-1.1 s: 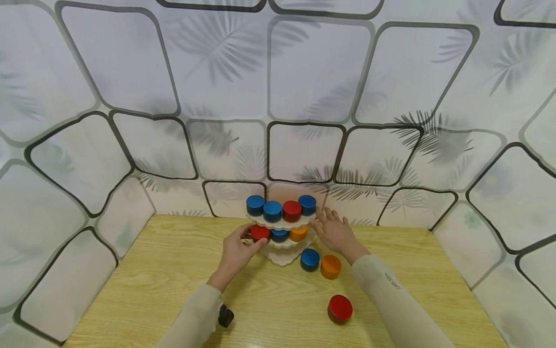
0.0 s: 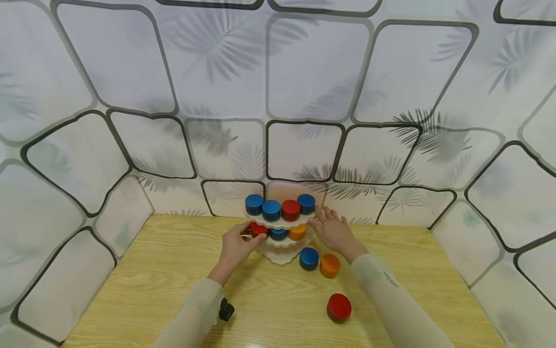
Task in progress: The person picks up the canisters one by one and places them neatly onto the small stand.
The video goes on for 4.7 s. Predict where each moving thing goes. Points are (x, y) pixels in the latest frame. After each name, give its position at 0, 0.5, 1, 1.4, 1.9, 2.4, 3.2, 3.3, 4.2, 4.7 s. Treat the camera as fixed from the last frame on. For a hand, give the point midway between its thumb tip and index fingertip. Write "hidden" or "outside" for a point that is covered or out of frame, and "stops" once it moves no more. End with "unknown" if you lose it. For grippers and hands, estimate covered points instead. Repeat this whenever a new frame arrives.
left hand: (261, 228) (259, 226) (259, 227) (257, 227) (243, 215) (246, 210) stops

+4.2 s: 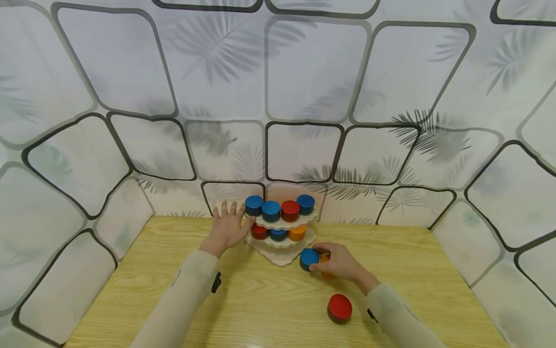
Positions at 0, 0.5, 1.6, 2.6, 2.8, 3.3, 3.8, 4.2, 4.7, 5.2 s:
blue round canister: (309, 259) (309, 259) (297, 258) (292, 257) (291, 257) (285, 257) (278, 256) (274, 254) (271, 252) (270, 252)
red round canister: (340, 308) (340, 308) (340, 308) (340, 308) (340, 308) (340, 308) (333, 306) (327, 305) (322, 303) (323, 301)
right hand: (310, 256) (309, 258) (295, 258) (293, 255) (294, 255) (291, 255) (285, 256) (280, 258) (278, 254) (276, 255)

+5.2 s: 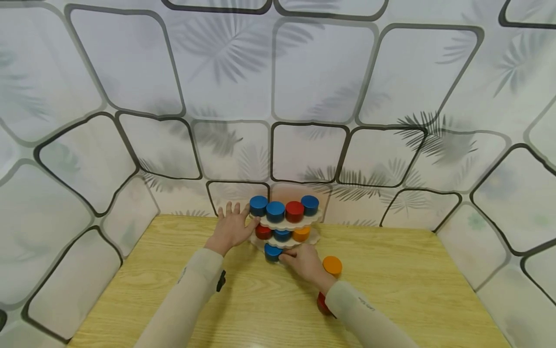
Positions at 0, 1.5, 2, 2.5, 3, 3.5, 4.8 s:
red round canister: (324, 304) (324, 304) (324, 304) (328, 301) (329, 301) (327, 299) (302, 277)
right hand: (280, 256) (312, 270) (324, 283) (327, 292) (328, 296) (326, 296) (300, 275)

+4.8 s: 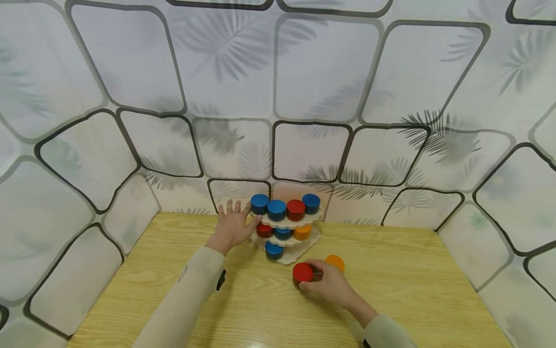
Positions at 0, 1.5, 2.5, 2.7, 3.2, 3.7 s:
red round canister: (303, 276) (294, 256) (292, 254) stops
right hand: (301, 273) (292, 255) (294, 252) (293, 252) stops

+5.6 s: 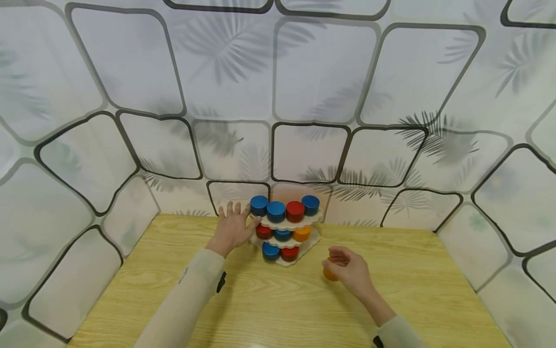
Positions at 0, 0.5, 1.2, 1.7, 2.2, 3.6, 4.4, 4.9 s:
orange round canister: (331, 271) (331, 271) (333, 268) (334, 268) (333, 268) (314, 256) (309, 249) (307, 247)
right hand: (326, 255) (336, 257) (334, 261) (333, 265) (333, 268) (312, 256) (306, 250) (305, 247)

